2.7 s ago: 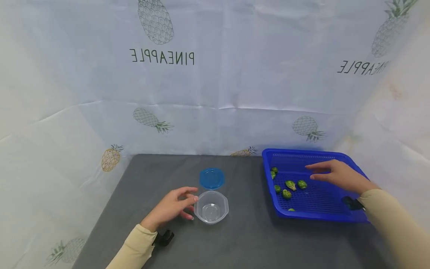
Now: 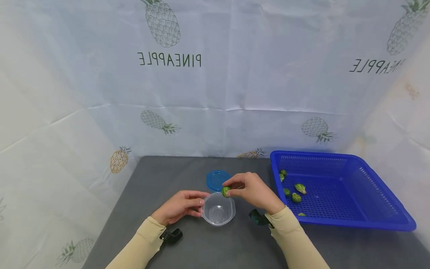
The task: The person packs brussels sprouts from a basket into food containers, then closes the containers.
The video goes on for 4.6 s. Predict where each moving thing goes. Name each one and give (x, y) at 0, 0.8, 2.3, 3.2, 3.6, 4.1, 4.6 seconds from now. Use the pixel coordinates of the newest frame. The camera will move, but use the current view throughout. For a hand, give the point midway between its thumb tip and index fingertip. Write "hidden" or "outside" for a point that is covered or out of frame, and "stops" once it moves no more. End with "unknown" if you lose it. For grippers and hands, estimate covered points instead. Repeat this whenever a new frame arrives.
round green brussels sprout: (226, 191) (213, 207) (213, 218) stops
right hand: (224, 193) (209, 210) (292, 176) (301, 188) stops

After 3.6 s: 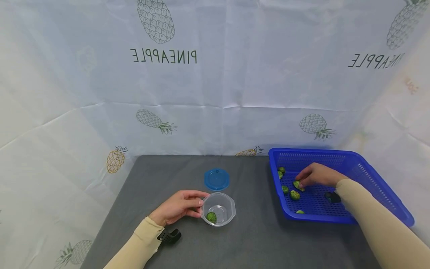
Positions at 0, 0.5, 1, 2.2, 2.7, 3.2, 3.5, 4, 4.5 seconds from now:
pale green elongated brussels sprout: (298, 185) (298, 185) (298, 185) (285, 169) (242, 176) (219, 195) (215, 199) (213, 202) (210, 208)
right hand: (300, 186) (299, 187) (299, 187) (284, 169) (242, 176) (217, 197) (212, 202) (210, 205) (209, 205)

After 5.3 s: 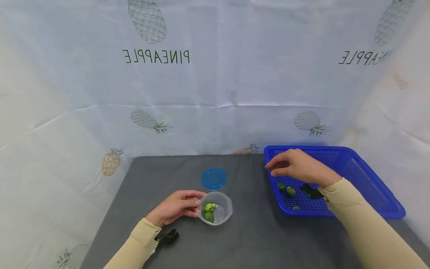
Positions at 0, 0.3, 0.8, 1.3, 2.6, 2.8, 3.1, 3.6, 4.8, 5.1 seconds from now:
yellow-green brussels sprout: (291, 191) (291, 191) (291, 191) (289, 191) (272, 176) (255, 178) (233, 188) (220, 208) (215, 214) (216, 217)
right hand: (269, 175) (296, 180) (297, 190) (291, 192) (272, 178) (255, 181) (232, 191) (218, 210) (212, 218) (212, 218)

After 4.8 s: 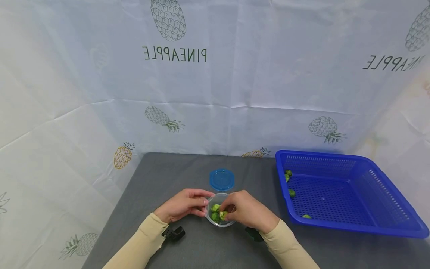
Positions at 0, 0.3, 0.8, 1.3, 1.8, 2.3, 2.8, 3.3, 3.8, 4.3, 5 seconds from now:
small green brussels sprout: (292, 193) (292, 193) (292, 193) (292, 193) (292, 193) (292, 192) (292, 192) (292, 192) (299, 185) (279, 177) (229, 205)
right hand: (221, 220) (221, 220) (226, 210) (280, 178) (295, 187) (293, 193) (292, 195) (291, 194) (300, 188) (280, 179) (229, 207)

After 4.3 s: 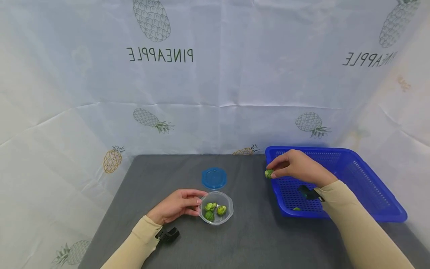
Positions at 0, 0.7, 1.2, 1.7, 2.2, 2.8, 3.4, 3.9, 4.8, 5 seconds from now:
small green brussels sprout: (269, 173) (221, 203) (217, 211) (219, 217) stops
right hand: (270, 175) (221, 205) (216, 214) (220, 206) (254, 180) (287, 166) (284, 168) stops

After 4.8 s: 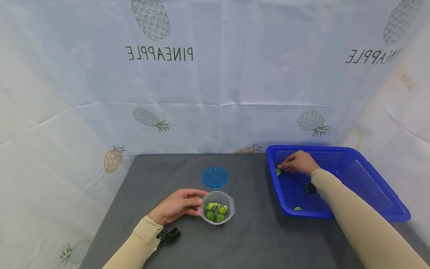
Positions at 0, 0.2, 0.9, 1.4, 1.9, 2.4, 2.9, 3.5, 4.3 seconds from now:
small dark blemished brussels sprout: (280, 167) (280, 167) (287, 164) (251, 165) (218, 190) (218, 197) (219, 201) stops
right hand: (282, 169) (283, 169) (288, 165) (251, 166) (217, 192) (216, 198) (218, 197) (274, 162) (282, 171)

